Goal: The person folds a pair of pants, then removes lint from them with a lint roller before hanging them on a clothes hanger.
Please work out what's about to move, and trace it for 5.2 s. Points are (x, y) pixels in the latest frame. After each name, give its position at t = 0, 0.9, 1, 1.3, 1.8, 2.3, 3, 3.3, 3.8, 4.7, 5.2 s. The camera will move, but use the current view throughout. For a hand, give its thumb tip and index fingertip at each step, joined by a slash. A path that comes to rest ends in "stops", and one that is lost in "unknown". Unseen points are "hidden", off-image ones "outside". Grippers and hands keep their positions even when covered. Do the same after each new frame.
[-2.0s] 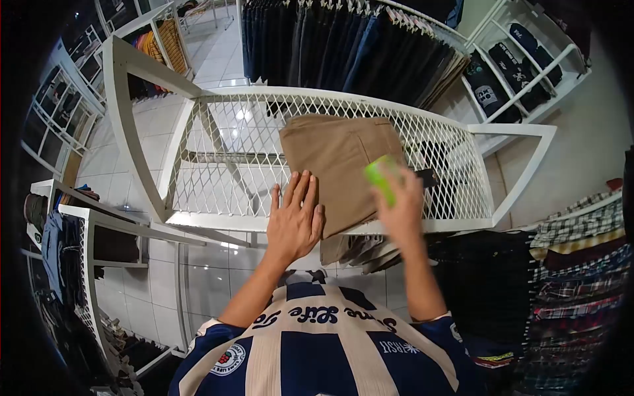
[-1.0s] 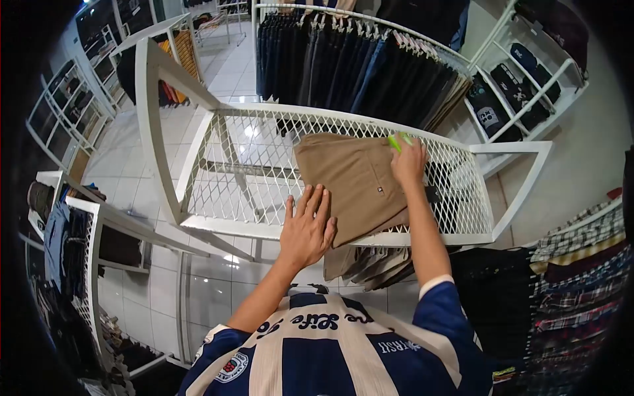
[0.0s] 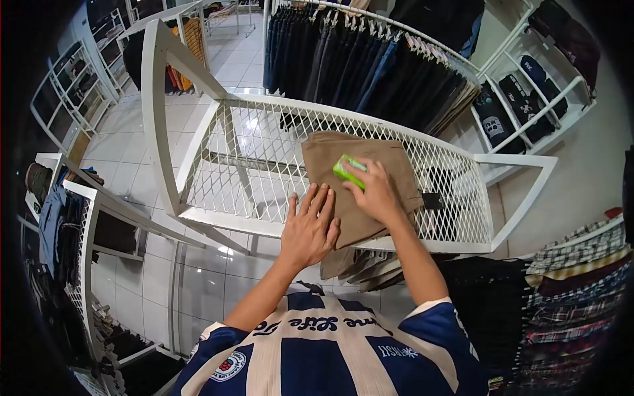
khaki shorts: (361, 184) (361, 184) (361, 184) (361, 184) (361, 184) (361, 184) (367, 182) (400, 159) (414, 174) (359, 194) (356, 194)
green lint roller: (351, 171) (421, 203) (432, 203) (431, 196) (341, 154) (363, 176) (473, 221) (473, 221) (473, 221) (450, 200) (419, 191)
left hand: (335, 222)/(331, 192) (336, 221)/(332, 192) (338, 218)/(333, 188) (336, 222)/(333, 192) (338, 222)/(328, 199) (337, 222)/(328, 198) (331, 237)/(351, 221) (377, 143)/(381, 137) (433, 123)/(440, 108) (323, 224)/(322, 198) (320, 223)/(317, 189)
right hand: (346, 185)/(346, 165) (415, 208)/(424, 191) (423, 207)/(435, 188) (418, 201)/(428, 185) (336, 162)/(336, 142) (361, 183)/(363, 163) (411, 222)/(427, 206) (402, 206)/(458, 190) (432, 221)/(449, 193) (447, 203)/(459, 192) (413, 198)/(425, 181)

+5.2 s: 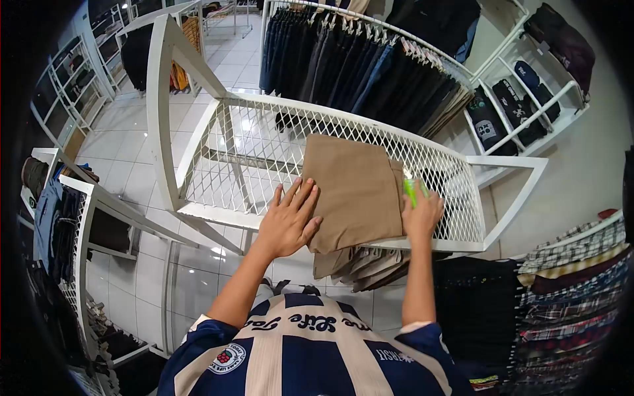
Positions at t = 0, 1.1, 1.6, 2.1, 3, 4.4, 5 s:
green lint roller: (412, 191) (362, 146) (399, 164) (347, 216) (414, 189) (429, 204) (439, 215)
right hand: (407, 197)/(418, 180) (357, 151)/(363, 134) (395, 169)/(405, 153) (357, 223)/(368, 200) (409, 191)/(421, 176) (422, 209)/(435, 194) (387, 216)/(399, 220)

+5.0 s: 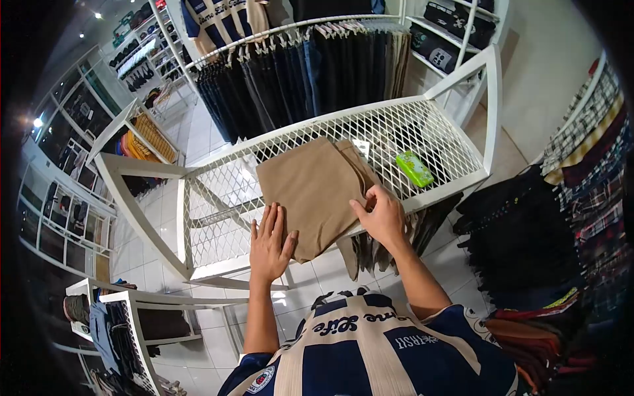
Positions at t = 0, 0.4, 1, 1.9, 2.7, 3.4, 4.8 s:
khaki shorts: (316, 194) (269, 200) (274, 207) (298, 198) stops
green lint roller: (414, 168) (414, 168) (414, 168) (239, 230) (390, 159) (329, 129) (402, 161)
left hand: (295, 234)/(279, 207) (193, 258)/(213, 229) (200, 244)/(197, 239) (239, 257)/(226, 240) (240, 258)/(227, 239) (233, 248)/(225, 239) (233, 248)/(226, 238)
right hand: (351, 200)/(368, 197) (215, 256)/(217, 226) (353, 166)/(355, 149) (249, 244)/(239, 223) (389, 166)/(393, 149) (331, 138)/(331, 118) (401, 169)/(404, 152)

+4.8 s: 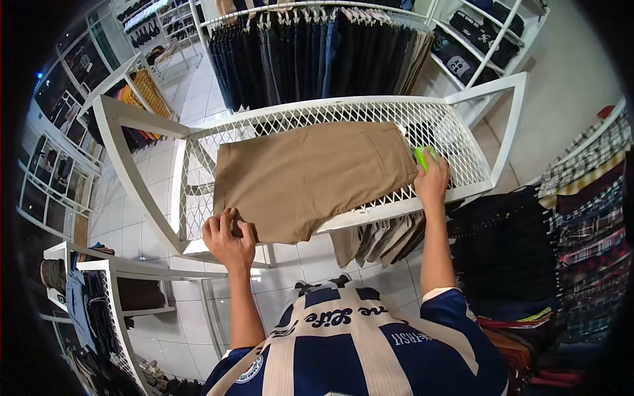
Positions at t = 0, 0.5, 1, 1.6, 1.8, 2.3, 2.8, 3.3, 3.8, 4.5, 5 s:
khaki shorts: (311, 177) (311, 177) (305, 174) (325, 156) (352, 123) (363, 158) (361, 159) (364, 152) (316, 161) (314, 174) (320, 171)
green lint roller: (424, 158) (444, 158) stops
left hand: (239, 223)/(232, 211) (237, 224)/(231, 213) (268, 243)/(265, 252) (253, 178)/(254, 171) (248, 95)/(254, 82) (369, 227)/(363, 199) (363, 236)/(366, 206) (360, 226)/(350, 193) (248, 224)/(236, 209) (249, 245)/(254, 242) (247, 243)/(237, 228)
right hand: (421, 166)/(426, 150) (440, 165)/(446, 150) (366, 129)/(369, 118) (392, 126)/(398, 127) (436, 132)/(438, 139) (406, 203)/(422, 198) (397, 205)/(423, 200) (376, 164)/(384, 156) (271, 253)/(271, 220) (404, 205)/(414, 189) (437, 172)/(452, 154)

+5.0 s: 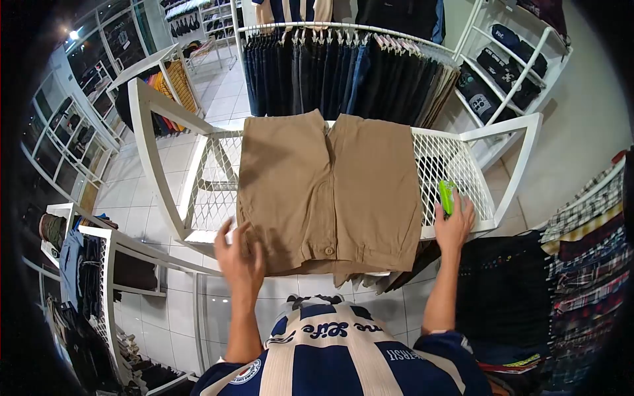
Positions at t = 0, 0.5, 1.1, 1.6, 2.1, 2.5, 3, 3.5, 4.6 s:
green lint roller: (449, 197) (337, 218) (387, 148) (412, 124) (383, 116) (407, 168) (314, 191) (257, 214) (365, 143)
left hand: (246, 241)/(240, 226) (323, 247)/(314, 209) (326, 258)/(314, 210) (327, 259)/(314, 210) (327, 259)/(314, 210) (321, 256)/(308, 211) (248, 245)/(244, 239) stops
right hand: (440, 205)/(456, 189) (340, 234)/(339, 209) (388, 161)/(392, 143) (410, 128)/(411, 118) (382, 123)/(381, 107) (406, 177)/(409, 158) (316, 209)/(306, 183) (266, 210)/(254, 191) (361, 153)/(361, 138)

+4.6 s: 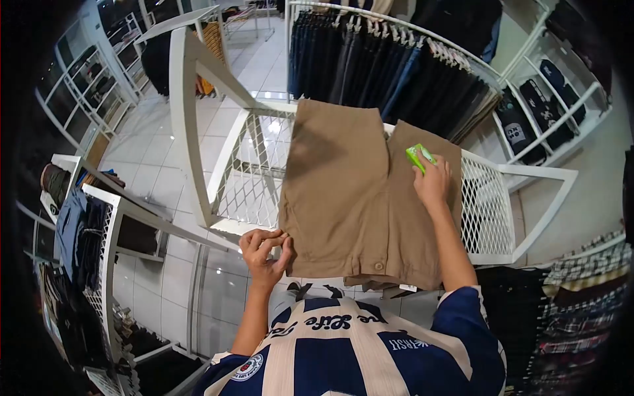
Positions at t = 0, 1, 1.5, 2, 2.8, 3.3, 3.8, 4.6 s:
green lint roller: (421, 157) (479, 224) (483, 229) (483, 229) (483, 229) hidden hidden hidden
left hand: (288, 242)/(284, 238) (290, 242)/(288, 239) (300, 258)/(294, 253) (292, 283)/(293, 283) outside (181, 373)/(182, 369) (136, 316)/(124, 315) (153, 321)/(152, 315)
right hand: (416, 167)/(419, 152) (476, 230)/(486, 219) (437, 274)/(446, 265) (439, 288)/(460, 272) (216, 392)/(211, 387) (164, 352)/(165, 347) (123, 306)/(123, 300) (151, 308)/(148, 295)

